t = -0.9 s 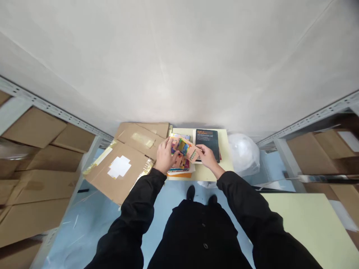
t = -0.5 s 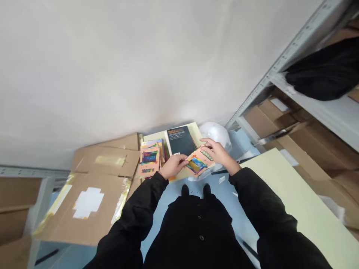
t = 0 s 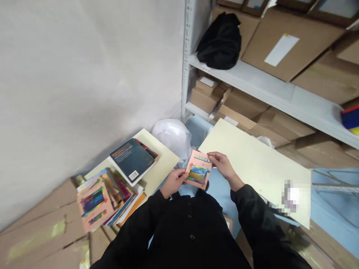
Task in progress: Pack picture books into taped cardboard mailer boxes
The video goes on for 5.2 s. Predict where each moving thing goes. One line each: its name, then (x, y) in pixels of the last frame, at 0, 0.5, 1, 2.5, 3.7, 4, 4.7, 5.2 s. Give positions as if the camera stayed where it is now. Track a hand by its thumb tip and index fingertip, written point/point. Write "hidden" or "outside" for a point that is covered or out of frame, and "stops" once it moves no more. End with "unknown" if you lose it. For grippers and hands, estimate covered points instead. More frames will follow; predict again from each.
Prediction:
small peach picture book with landscape cover: (199, 170) (241, 163) (258, 159) (266, 151) (266, 152) (265, 153) (248, 143) (226, 130)
left hand: (191, 174)/(192, 175) (236, 166)/(231, 167) (251, 161)/(243, 162) (256, 151)/(250, 156) (255, 146)/(251, 152) (256, 153)/(249, 155) (240, 145)/(235, 147) (220, 131)/(220, 130)
right hand: (209, 156)/(207, 155) (255, 153)/(249, 154) (274, 152)/(267, 153) (282, 147)/(276, 146) (277, 146)/(273, 149) (278, 146)/(272, 148) (256, 146)/(251, 148) (231, 132)/(229, 135)

